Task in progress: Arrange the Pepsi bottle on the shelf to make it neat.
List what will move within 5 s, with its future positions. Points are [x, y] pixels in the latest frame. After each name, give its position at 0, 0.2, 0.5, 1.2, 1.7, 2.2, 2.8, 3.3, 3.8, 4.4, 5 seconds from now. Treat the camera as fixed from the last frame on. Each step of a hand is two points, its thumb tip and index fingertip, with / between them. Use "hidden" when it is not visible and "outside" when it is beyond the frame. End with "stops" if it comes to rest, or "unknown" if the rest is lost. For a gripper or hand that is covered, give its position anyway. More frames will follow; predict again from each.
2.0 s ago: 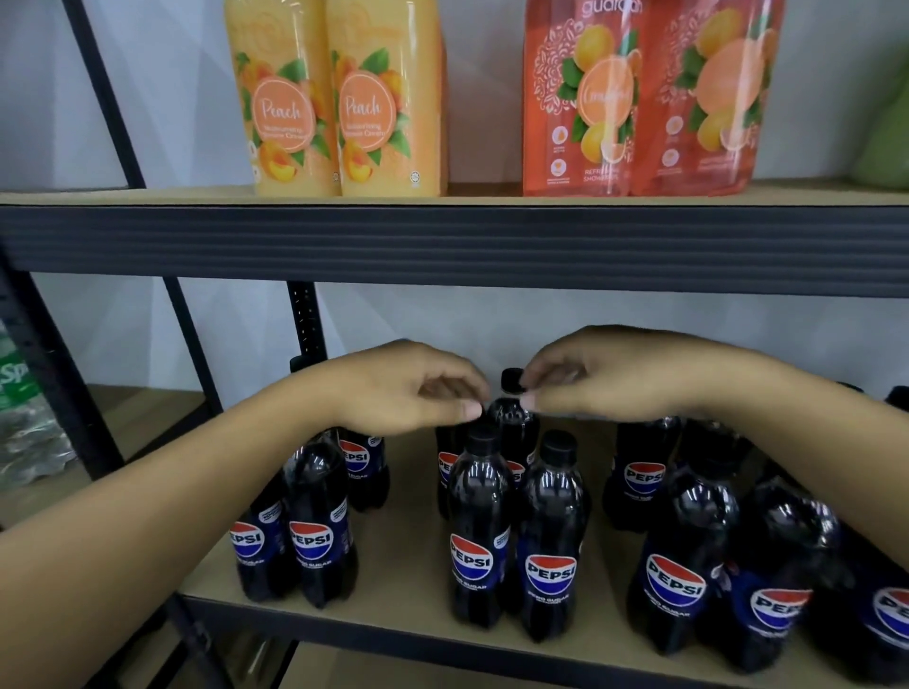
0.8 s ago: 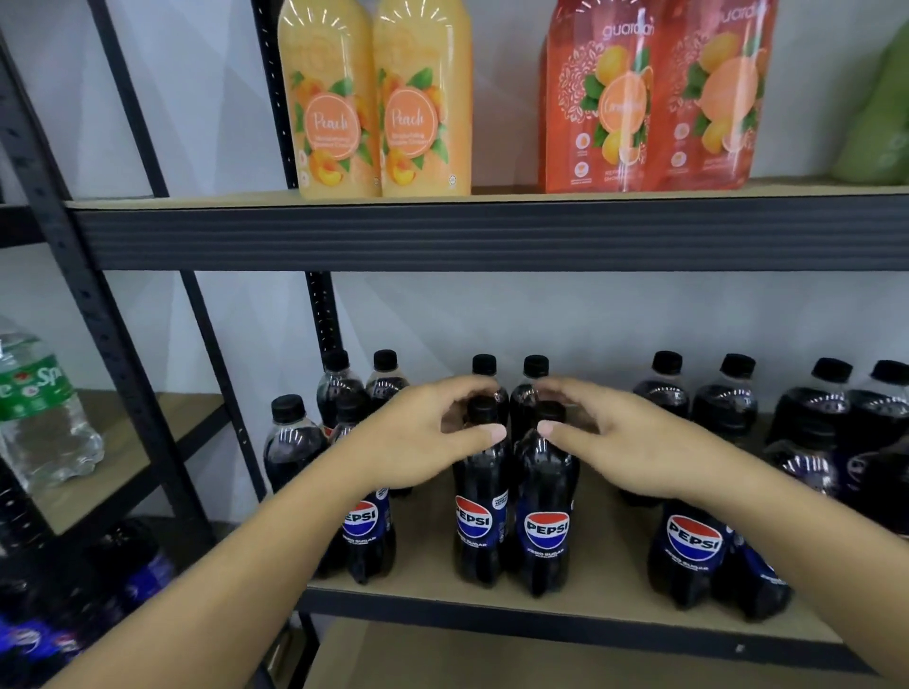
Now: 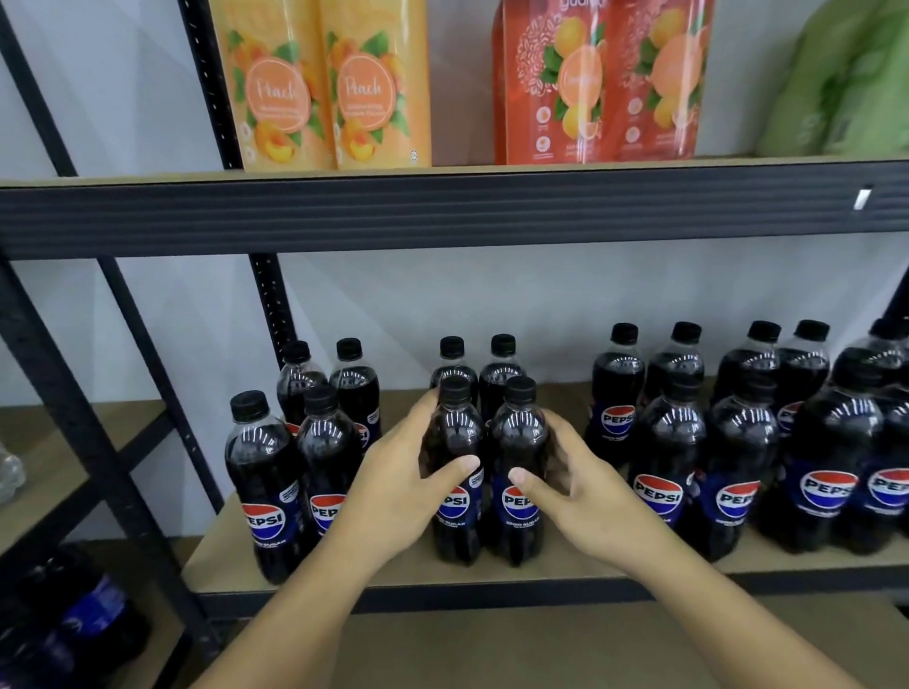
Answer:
Pepsi bottle: [663, 457] [663, 457] [663, 457] [688, 467] [657, 470] [638, 474] [638, 474] [638, 474] [650, 474] [645, 472] [666, 463]
Pepsi bottle: [736, 469] [736, 469] [736, 469] [746, 469] [715, 466] [704, 468] [704, 468] [704, 468] [710, 470] [709, 469] [727, 473]
Pepsi bottle: [616, 398] [616, 398] [616, 398] [616, 398] [616, 398] [616, 398] [622, 383] [609, 378] [603, 371] stops
Pepsi bottle: [677, 369] [677, 369] [677, 369] [677, 369] [677, 369] [677, 369] [667, 375] [659, 372] [685, 385] stops
left hand: [474, 459]/[449, 380] [479, 450]/[446, 368] [513, 441]/[503, 374] [723, 432]/[689, 349] [715, 440]/[673, 360] [662, 326]/[644, 302] [640, 347]/[624, 333] [636, 349]/[611, 327] [718, 382]/[697, 358] [680, 420]/[678, 365] [804, 431]/[808, 370]
right hand: [514, 475]/[525, 406] [519, 471]/[529, 404] [589, 461]/[592, 389] [740, 432]/[747, 363] [734, 428]/[731, 367] [735, 301]/[706, 293] [664, 339]/[661, 333] [666, 322]/[649, 310] [736, 383]/[699, 360] [727, 400]/[700, 369] [869, 428]/[836, 371]

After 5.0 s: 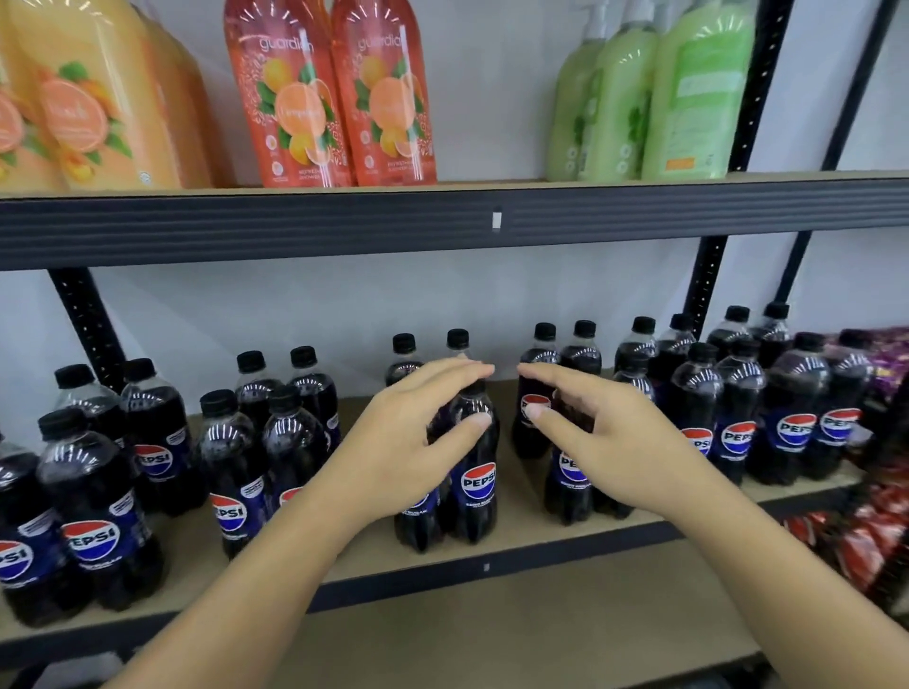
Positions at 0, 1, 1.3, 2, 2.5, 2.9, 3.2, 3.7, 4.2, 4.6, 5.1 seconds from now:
Pepsi bottle: [572, 455] [587, 439] [576, 443] [568, 446] [568, 446] [568, 446] [568, 446] [575, 447] [566, 443] [560, 444] [570, 411]
Pepsi bottle: [629, 412] [647, 430] [630, 433] [615, 438] [615, 438] [615, 438] [615, 438] [618, 438] [614, 435] [611, 436] [620, 438]
Pepsi bottle: [537, 391] [537, 391] [537, 391] [537, 391] [566, 360] [544, 361] [536, 358] stops
left hand: [480, 415]/[491, 363] [609, 418]/[592, 344] [602, 419]/[584, 346] [586, 325]/[578, 302] [554, 337]/[544, 325] [543, 336]/[533, 325] [565, 327]/[551, 308] [605, 394]/[586, 348] [591, 460]/[559, 385] [592, 477]/[543, 421] [644, 460]/[624, 400]
right hand: [535, 408]/[518, 362] [643, 406]/[641, 339] [634, 410]/[632, 344] [626, 312]/[600, 293] [584, 336]/[566, 331] [570, 332]/[558, 327] [588, 325]/[568, 306] [617, 381]/[597, 355] [626, 424]/[622, 378] [620, 453]/[614, 412] [690, 453]/[679, 411]

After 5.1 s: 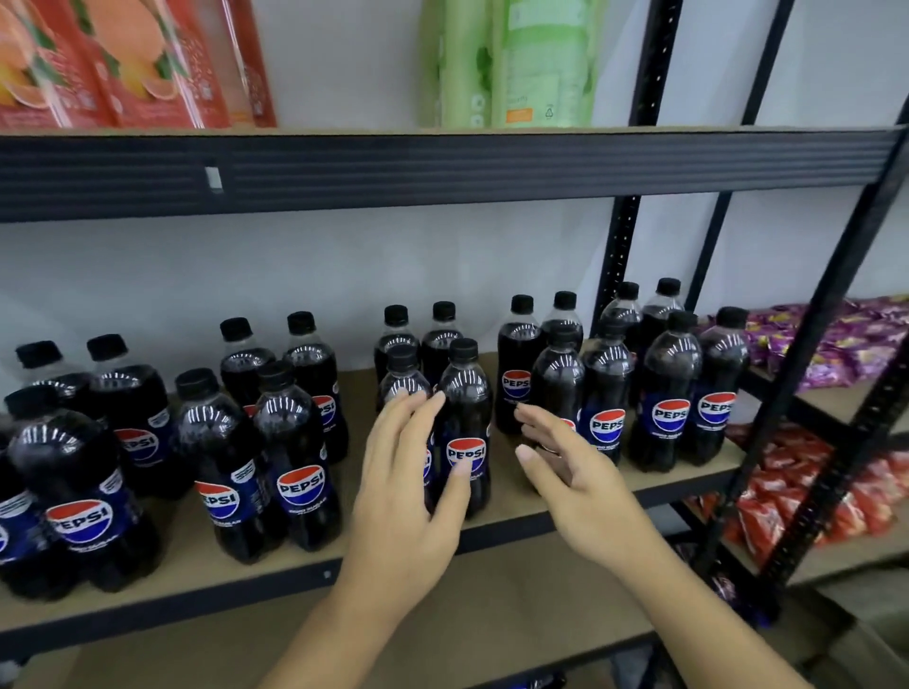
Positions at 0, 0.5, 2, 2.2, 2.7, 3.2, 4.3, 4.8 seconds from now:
Pepsi bottle: [558, 398] [558, 398] [558, 398] [558, 398] [558, 398] [558, 398] [631, 389] [788, 345]
Pepsi bottle: [518, 362] [518, 362] [518, 362] [518, 362] [519, 336] [521, 331] [527, 318] [527, 318]
left hand: [457, 462]/[435, 395] [591, 386]/[560, 307] [578, 290]/[548, 275] [560, 298]/[537, 273] [537, 307]/[521, 308] [542, 302]/[521, 290] [585, 346]/[578, 326] [665, 320]/[662, 305]
right hand: [521, 450]/[519, 403] [621, 379]/[634, 327] [607, 286]/[591, 270] [577, 296]/[566, 263] [563, 310]/[557, 303] [564, 302]/[548, 290] [604, 333]/[576, 317] [703, 318]/[671, 302]

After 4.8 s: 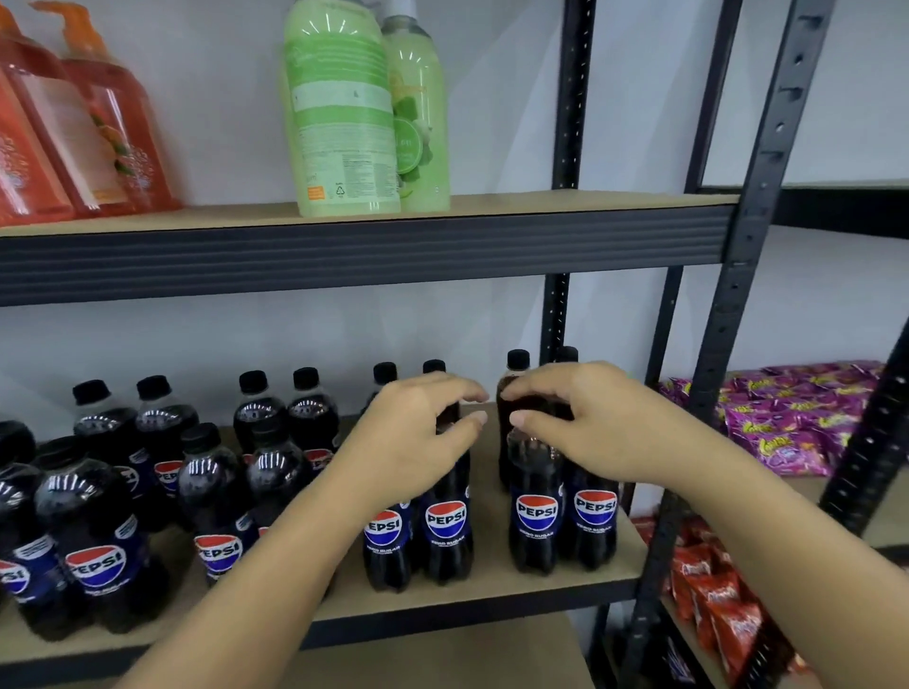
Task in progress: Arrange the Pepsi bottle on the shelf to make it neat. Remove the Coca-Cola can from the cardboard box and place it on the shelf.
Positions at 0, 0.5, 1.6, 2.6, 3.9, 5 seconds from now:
Pepsi bottle: [565, 364] [565, 364] [565, 386] [559, 390] hidden hidden
left hand: [479, 411]/[488, 391] [564, 426]/[561, 384] [530, 371]/[521, 354] [537, 360]/[539, 328] outside outside
right hand: [515, 413]/[497, 389] [580, 422]/[576, 380] [558, 365]/[561, 354] [562, 356]/[561, 323] outside unknown

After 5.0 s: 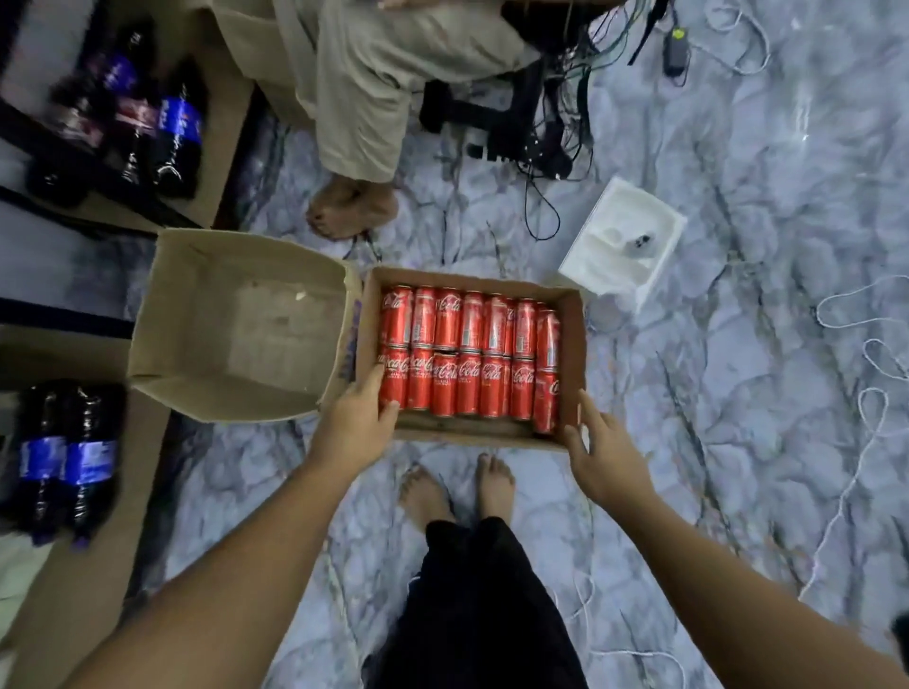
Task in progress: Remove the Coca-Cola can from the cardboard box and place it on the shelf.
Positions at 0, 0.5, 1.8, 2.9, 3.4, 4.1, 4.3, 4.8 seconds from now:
cardboard box of Coca-Cola cans: [470, 359] [472, 357] [493, 390] [407, 498] [297, 574] [202, 598] [197, 600] [175, 621]
left hand: [394, 401]/[379, 363] [385, 382]/[362, 345] [397, 445]/[386, 442] [309, 596]/[300, 605] outside outside outside outside
right hand: [570, 426]/[580, 385] [561, 392]/[584, 361] [598, 389]/[598, 376] [498, 452]/[496, 445] [343, 493]/[347, 486] [230, 489]/[237, 483] [228, 494]/[234, 490] [204, 542]/[186, 509]

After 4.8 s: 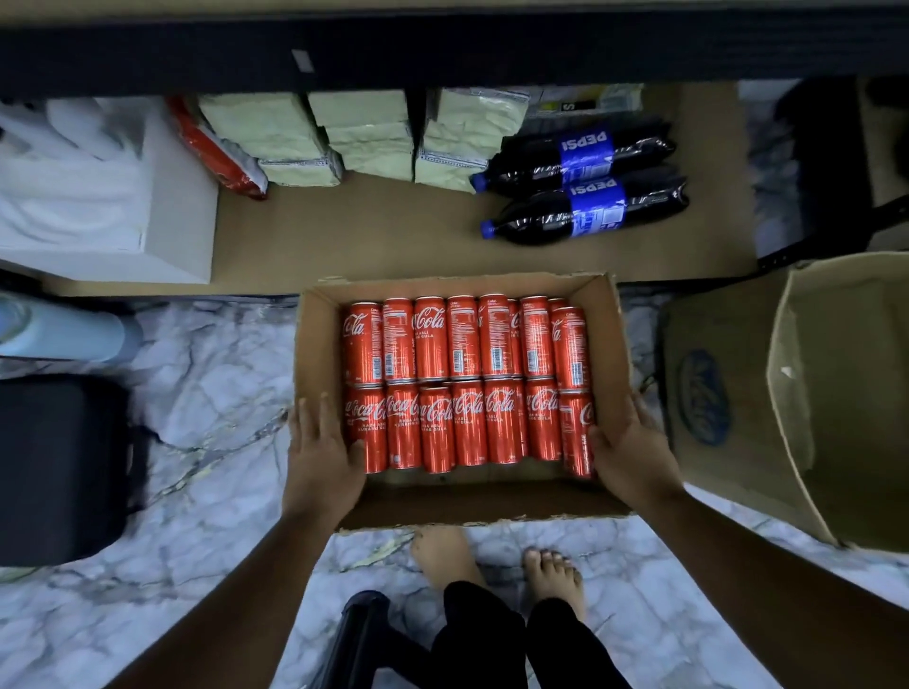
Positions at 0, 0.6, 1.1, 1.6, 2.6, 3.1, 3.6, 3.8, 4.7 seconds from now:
red Coca-Cola can: [537, 337] [537, 337] [537, 337] [539, 340] [533, 369] [595, 583] hidden hidden outside
red Coca-Cola can: [571, 349] [571, 349] [571, 349] [569, 350] [588, 369] [740, 549] hidden outside outside
left hand: [361, 437]/[319, 393] [523, 412]/[515, 348] [534, 353]/[530, 311] [546, 366]/[539, 293] [550, 382]/[541, 346] [667, 616]/[665, 553] unknown
right hand: [594, 423]/[615, 378] [611, 420]/[617, 372] [561, 367]/[580, 328] [551, 343]/[564, 309] [571, 385]/[610, 334] [720, 573]/outside unknown

